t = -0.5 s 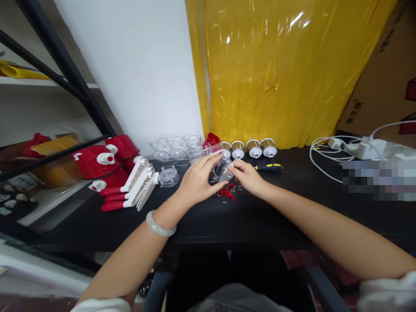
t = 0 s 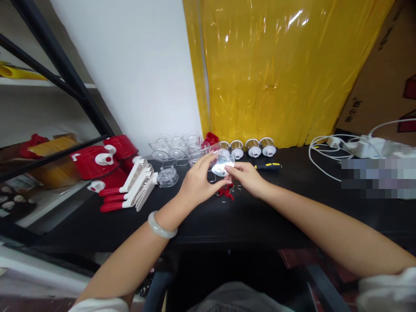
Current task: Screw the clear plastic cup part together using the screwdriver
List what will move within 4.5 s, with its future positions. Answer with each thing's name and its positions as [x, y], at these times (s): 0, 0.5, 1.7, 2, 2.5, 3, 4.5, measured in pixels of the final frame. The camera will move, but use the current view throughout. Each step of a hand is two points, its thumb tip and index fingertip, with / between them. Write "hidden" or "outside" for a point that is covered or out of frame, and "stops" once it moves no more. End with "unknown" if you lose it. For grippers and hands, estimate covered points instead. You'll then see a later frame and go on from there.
clear plastic cup part: [222, 166] [173, 149] [162, 164] [164, 169] [160, 161] [210, 177] [179, 168]
left hand: [228, 179]/[219, 156] [187, 159]/[168, 141] [170, 169]/[154, 163] [170, 170]/[155, 164] [166, 161]/[159, 151] [203, 178]/[208, 166] [174, 179]/[175, 174]
right hand: [224, 166]/[226, 176] [233, 158]/[222, 175] [232, 162]/[223, 179] [231, 162]/[223, 179] [227, 169]/[220, 174] [222, 185]/[212, 182] [218, 186]/[211, 172]

